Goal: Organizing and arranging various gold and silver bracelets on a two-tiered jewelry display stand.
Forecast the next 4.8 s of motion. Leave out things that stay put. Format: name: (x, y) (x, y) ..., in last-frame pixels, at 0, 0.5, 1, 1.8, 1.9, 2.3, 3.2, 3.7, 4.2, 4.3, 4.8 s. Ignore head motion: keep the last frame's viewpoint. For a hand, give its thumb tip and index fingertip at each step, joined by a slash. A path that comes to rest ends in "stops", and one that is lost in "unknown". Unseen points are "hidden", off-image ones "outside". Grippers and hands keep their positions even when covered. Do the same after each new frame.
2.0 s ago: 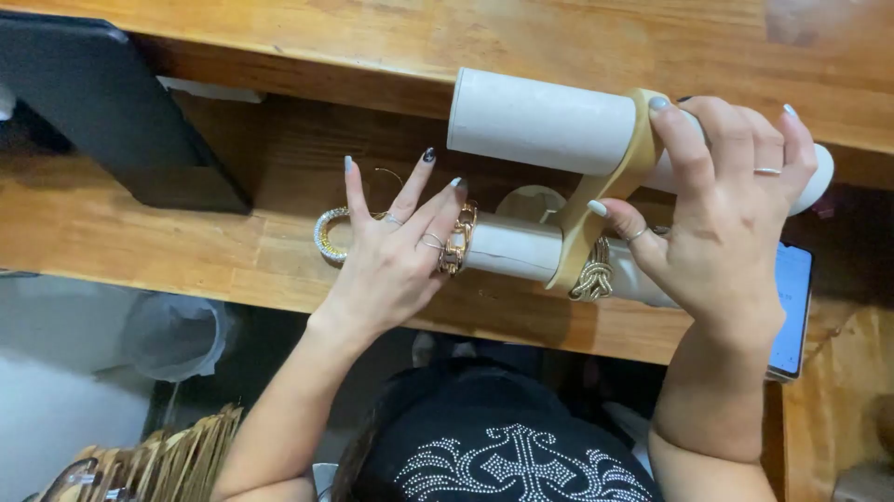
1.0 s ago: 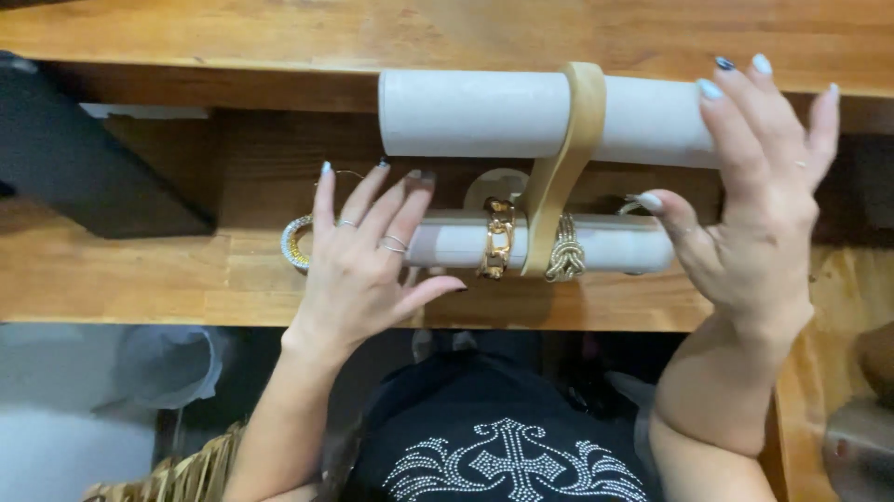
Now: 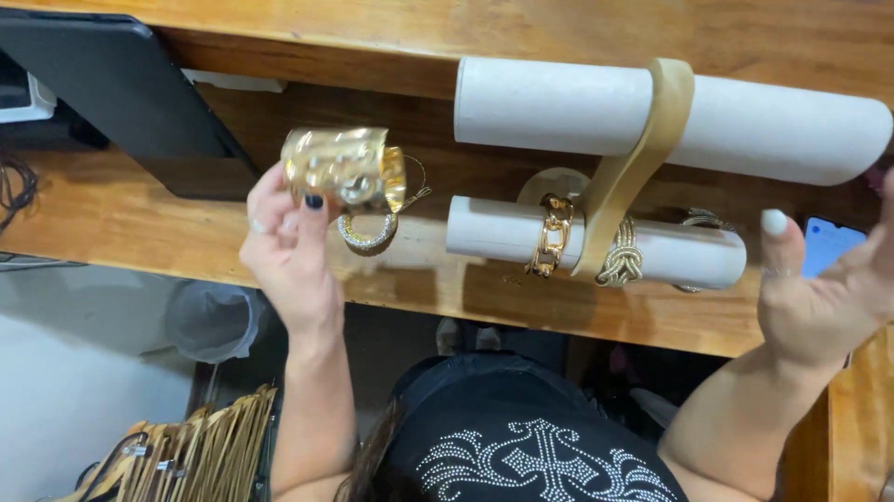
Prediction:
wide hammered gold cuff: (344, 167) (425, 109) (520, 112) (584, 111) stops
flat silver rhinestone band: hidden hidden hidden hidden hidden hidden hidden (796, 241) (861, 113) (864, 125) (852, 148)
left hand: (321, 194)/(323, 192) (390, 112)/(395, 135) (498, 128)/(474, 65) (478, 140)/(429, 46) (379, 129)/(323, 65) (397, 222)/(368, 161) (475, 291)/(445, 185) (486, 258)/(467, 188) (486, 252)/(479, 197) (486, 254)/(479, 202) (486, 256)/(481, 210)
right hand: (776, 214)/outside (749, 183)/(773, 136) (742, 162)/(758, 133) (736, 175)/(777, 120) (737, 179)/(797, 114) (753, 187)/(853, 128) (717, 281)/(720, 250) (834, 248)/(831, 254) outside (882, 158)/outside (778, 214)/(880, 94)

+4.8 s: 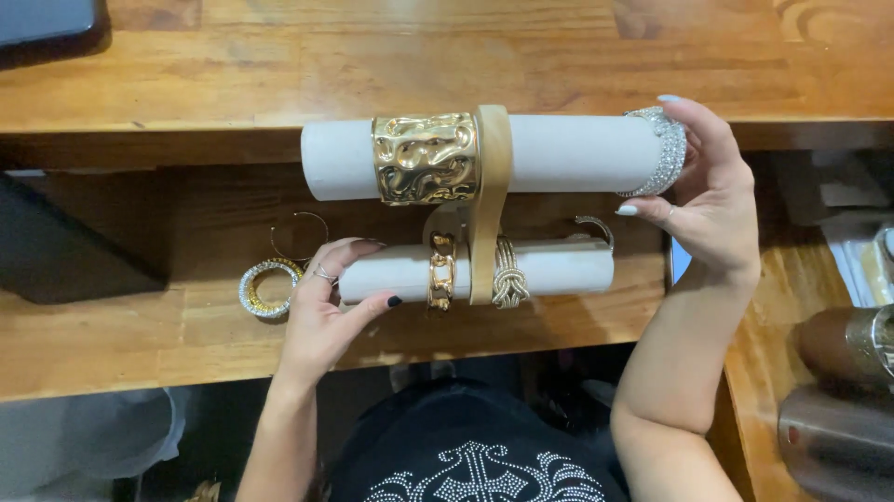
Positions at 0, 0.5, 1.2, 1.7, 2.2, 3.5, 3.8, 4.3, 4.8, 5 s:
flat silver rhinestone band: (662, 151) (621, 150) (536, 148) stops
thick silver rhinestone bangle: hidden hidden hidden hidden hidden (645, 152) (584, 151) stops
left hand: (392, 295)/(379, 251) (396, 295)/(383, 251) (395, 293)/(376, 240) (362, 305)/(308, 242) (378, 309)/(334, 246) (393, 297)/(373, 250) (394, 296)/(374, 249) (367, 301)/(313, 231) (300, 309)/(276, 298) (279, 304)/(276, 302)
right hand: (625, 212)/(669, 106) (585, 216)/(619, 96) (573, 206)/(591, 73) (654, 258)/(643, 250) (621, 275)/(620, 232) (595, 236)/(637, 92) (537, 239)/(577, 86) (604, 258)/(712, 117) (670, 321)/(700, 294) (613, 315)/(635, 296)

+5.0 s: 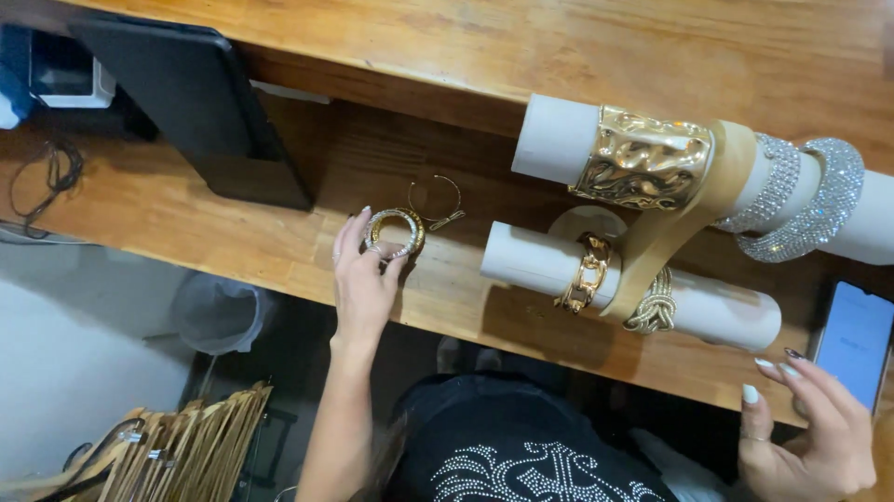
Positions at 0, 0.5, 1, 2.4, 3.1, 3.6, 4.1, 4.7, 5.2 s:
narrow silver crystal bracelet: (394, 233) (502, 325) (469, 236) (535, 270) (540, 264) stops
slim silver rhinestone bangle: hidden hidden hidden hidden hidden (771, 318) (750, 330) (772, 312) (785, 307)
left hand: (401, 256)/(399, 253) (495, 366)/(483, 363) (477, 267)/(470, 258) (530, 304)/(566, 235) (516, 299)/(524, 219) (508, 297)/(519, 225) stops
right hand: (755, 380)/(791, 368) (728, 425)/(799, 427) (693, 335)/(779, 291) (687, 328)/(725, 288) (706, 335)/(726, 300) (774, 358)/(768, 349) (717, 352)/(767, 281) (740, 348)/(769, 266) (767, 337)/(814, 287)

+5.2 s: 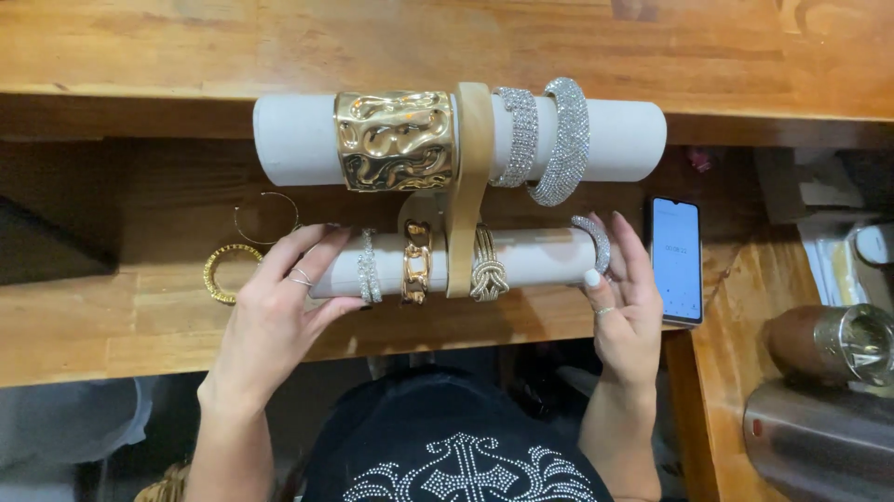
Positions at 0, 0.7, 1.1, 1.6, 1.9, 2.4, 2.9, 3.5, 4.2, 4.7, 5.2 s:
slim silver rhinestone bangle: (596, 244) (594, 249) (585, 242) (579, 238) (581, 237) (574, 247) stops
gold rhinestone bracelet: (233, 273) (233, 273) (233, 273) (233, 273) (233, 273) (233, 273) (237, 264) (196, 160) (270, 147) (323, 145) (301, 146)
left hand: (358, 302)/(342, 234) (359, 298)/(343, 233) (370, 304)/(345, 240) (370, 304)/(346, 243) (370, 302)/(345, 243) (295, 311)/(208, 211) (262, 277)/(242, 240) (234, 213)/(146, 100) (310, 202)/(237, 77) (353, 206)/(299, 91) (330, 203)/(275, 95)
right hand: (591, 274)/(617, 218) (590, 269)/(607, 247) (574, 264)/(601, 234) (578, 255)/(587, 194) (577, 248)/(577, 201) (598, 274)/(651, 197) (575, 304)/(630, 216) (628, 245)/(728, 153) (629, 233)/(687, 113) (620, 222)/(649, 117) (627, 217)/(662, 108)

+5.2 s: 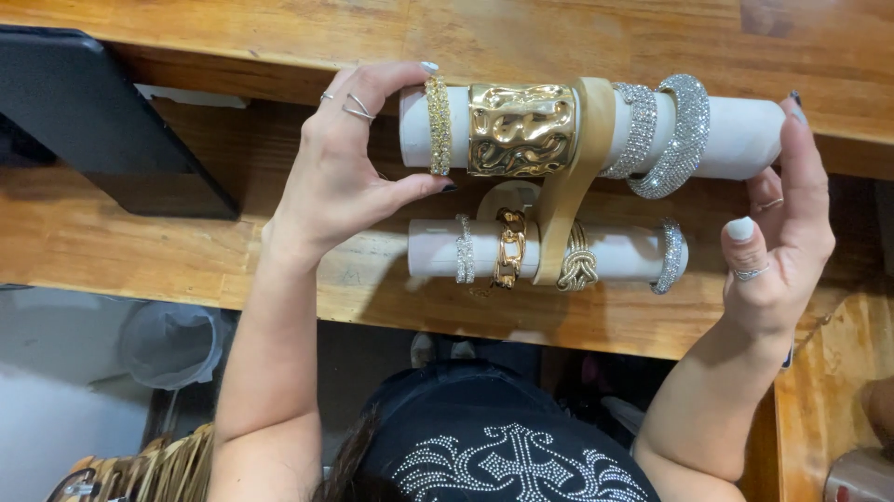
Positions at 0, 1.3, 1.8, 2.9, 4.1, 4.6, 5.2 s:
narrow silver crystal bracelet: (464, 250) (464, 250) (464, 250) (464, 250) (464, 250) (464, 250) (418, 255)
slim silver rhinestone bangle: (670, 258) (670, 258) (670, 258) (670, 258) (670, 258) (670, 258) (662, 275)
thin gold bow bracelet: hidden (388, 242) (605, 358) (776, 170) (716, 176) stops
left hand: (445, 181)/(424, 79) (369, 298)/(376, 294) (597, 405)/(591, 374) (420, 288)/(416, 227) (413, 292)/(393, 212) (472, 299)/(450, 224) (440, 283)/(434, 218)
right hand: (737, 230)/(793, 125) (646, 356)/(743, 318) (585, 380)/(632, 327) (715, 227)/(782, 129) (701, 240)/(830, 151) (665, 325)/(740, 235) (613, 284)/(638, 239)

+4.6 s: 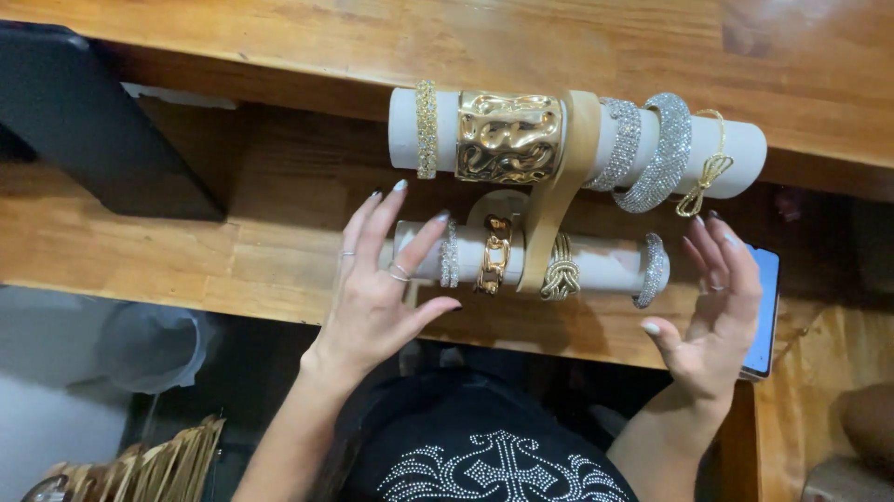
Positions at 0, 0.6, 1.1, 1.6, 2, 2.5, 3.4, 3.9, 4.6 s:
gold chain-link bracelet: (494, 255) (494, 255) (494, 255) (494, 255) (494, 255) (499, 229) (499, 241) (452, 259) (368, 236)
narrow silver crystal bracelet: (448, 252) (407, 255) (362, 242) stops
slim silver rhinestone bangle: (652, 271) (650, 279) (653, 277) (653, 275) (654, 278) (665, 292) (609, 303) hidden hidden
left hand: (462, 299)/(441, 223) (430, 283)/(425, 218) (381, 270)/(355, 214) (378, 278)/(334, 203) (507, 333)/(496, 277) (496, 284)/(516, 235) (498, 280)/(518, 236) (450, 267)/(464, 229) (392, 271)/(355, 209)
right hand: (651, 328)/(725, 240) (601, 288)/(626, 244) (602, 290)/(635, 233) (613, 305)/(654, 232) (622, 312)/(664, 239) (632, 298)/(666, 244) (561, 337)/(618, 288) (532, 290)/(564, 238) (554, 314)/(572, 237)

